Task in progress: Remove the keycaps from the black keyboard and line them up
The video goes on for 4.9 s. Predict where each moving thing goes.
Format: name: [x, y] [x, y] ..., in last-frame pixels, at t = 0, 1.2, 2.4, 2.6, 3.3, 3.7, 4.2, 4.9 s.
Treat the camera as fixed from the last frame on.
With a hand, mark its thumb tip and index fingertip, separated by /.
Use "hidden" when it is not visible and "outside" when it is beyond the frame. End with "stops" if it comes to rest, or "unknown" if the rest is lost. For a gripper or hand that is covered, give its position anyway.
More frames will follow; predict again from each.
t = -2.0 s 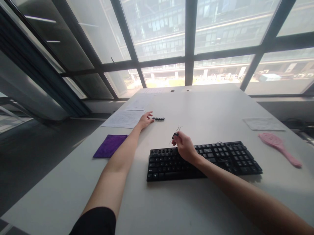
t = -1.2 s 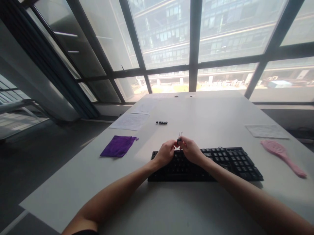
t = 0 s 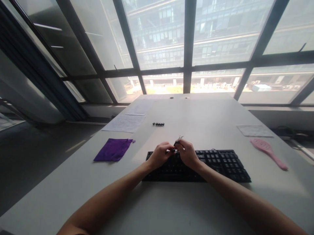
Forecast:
wire keycap puller: [177, 142] [177, 143] [180, 139] [180, 138] [185, 136] [179, 139] [178, 144] [180, 143]
black keycap: hidden [172, 150] [167, 125] stops
left hand: [174, 152]/[176, 151] [176, 152]/[174, 150] [167, 126]/[167, 125] [166, 125]/[166, 123] [171, 125]/[171, 124] [173, 146]/[177, 147] [177, 153]/[177, 152] [178, 151]/[178, 152]
right hand: [177, 143]/[177, 148] [176, 144]/[176, 149] [179, 139]/[178, 143] [179, 139]/[178, 143] [183, 136]/[182, 139] [179, 140]/[178, 145] [178, 146]/[176, 150] [180, 144]/[180, 149]

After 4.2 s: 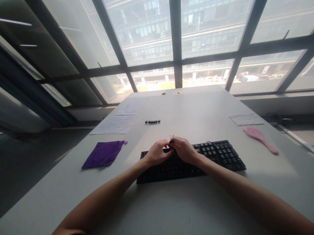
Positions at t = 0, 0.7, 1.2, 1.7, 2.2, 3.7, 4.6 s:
wire keycap puller: [172, 142] [174, 140] [172, 142] [176, 139] [176, 136] stops
black keycap: hidden hidden hidden [173, 144] [172, 143] [163, 121] [162, 121]
left hand: [172, 151]/[172, 150] [173, 149]/[173, 149] [173, 148]/[171, 150] [173, 146]/[174, 147] [174, 147]/[173, 138] [161, 123]/[162, 119] [160, 123]/[163, 118]
right hand: [172, 143]/[171, 148] [174, 141]/[175, 147] [173, 144]/[172, 148] [176, 140]/[175, 144] [176, 137]/[175, 141] [178, 134]/[178, 138] [177, 135]/[177, 140]

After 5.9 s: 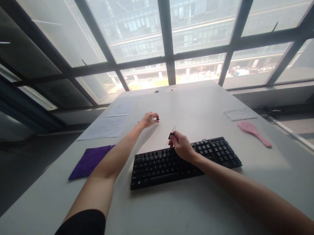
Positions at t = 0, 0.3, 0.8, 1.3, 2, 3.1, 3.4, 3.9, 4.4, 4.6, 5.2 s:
wire keycap puller: [171, 135] [171, 135] [171, 135] [171, 135] [171, 136] [171, 135] [172, 135] [172, 136] [169, 143] [171, 140] [172, 139]
left hand: [159, 122]/[158, 120] [158, 122]/[157, 119] [160, 125]/[159, 123] [157, 124]/[158, 122] [156, 122]/[157, 121] [154, 123]/[155, 118] [147, 113]/[148, 113] [164, 147]/[169, 146] [167, 151]/[169, 151] [170, 152]/[171, 151] [172, 148]/[171, 149]
right hand: [171, 136]/[170, 141] [170, 136]/[170, 141] [170, 137]/[171, 141] [170, 136]/[170, 141] [170, 137]/[170, 142] [170, 137]/[171, 142] [171, 136]/[171, 140] [172, 138]/[172, 142] [170, 145]/[170, 150] [171, 142]/[172, 147] [172, 141]/[173, 146]

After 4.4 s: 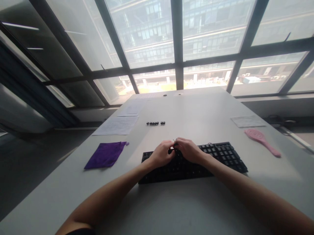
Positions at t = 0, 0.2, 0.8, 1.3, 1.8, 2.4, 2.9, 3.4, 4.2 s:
wire keycap puller: [176, 143] [178, 140] [179, 139] [180, 137] [183, 134] stops
black keycap: hidden hidden hidden [176, 143] [180, 144] [167, 121] stops
left hand: [174, 151]/[176, 150] [176, 152]/[177, 151] [178, 148]/[178, 150] [176, 146]/[177, 142] [176, 148]/[180, 146] [167, 123]/[169, 122] [167, 123]/[168, 120] [166, 124]/[168, 121] [176, 141]/[178, 142]
right hand: [177, 145]/[177, 149] [178, 143]/[178, 147] [179, 141]/[180, 146] [180, 139]/[179, 143] [181, 135]/[181, 139] [182, 134]/[182, 137] [182, 135]/[181, 138] [181, 135]/[181, 139] [183, 137]/[182, 141]

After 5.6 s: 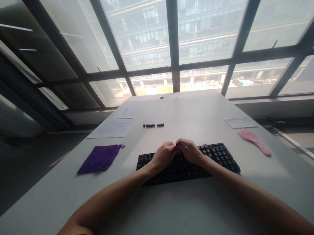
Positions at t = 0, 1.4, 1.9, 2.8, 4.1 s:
wire keycap puller: [178, 144] [181, 138] [183, 137] [184, 135] [190, 131]
black keycap: hidden [177, 148] [177, 148] [166, 124] [166, 124]
left hand: [179, 150]/[177, 152] [179, 152]/[180, 149] [178, 150]/[181, 147] [167, 126]/[167, 124] [172, 131]/[173, 131]
right hand: [179, 145]/[177, 149] [181, 140]/[180, 143] [182, 139]/[181, 141] [183, 136]/[182, 139] [189, 130]/[188, 135]

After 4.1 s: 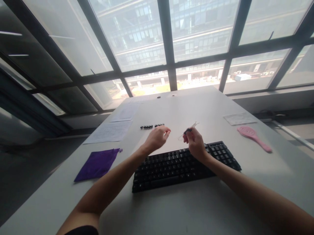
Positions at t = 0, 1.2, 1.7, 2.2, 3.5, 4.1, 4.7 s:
wire keycap puller: [188, 131] [182, 142] [186, 139] [186, 138] stops
black keycap: hidden hidden [179, 147] [182, 149] [166, 124] stops
left hand: [169, 132]/[171, 132] [182, 154]/[181, 153] [182, 150]/[184, 147] [183, 151]/[185, 148] [167, 126]/[168, 124] stops
right hand: [187, 131]/[186, 135] [182, 144]/[182, 149] [185, 140]/[185, 145] [185, 139]/[186, 143] [186, 136]/[186, 140] stops

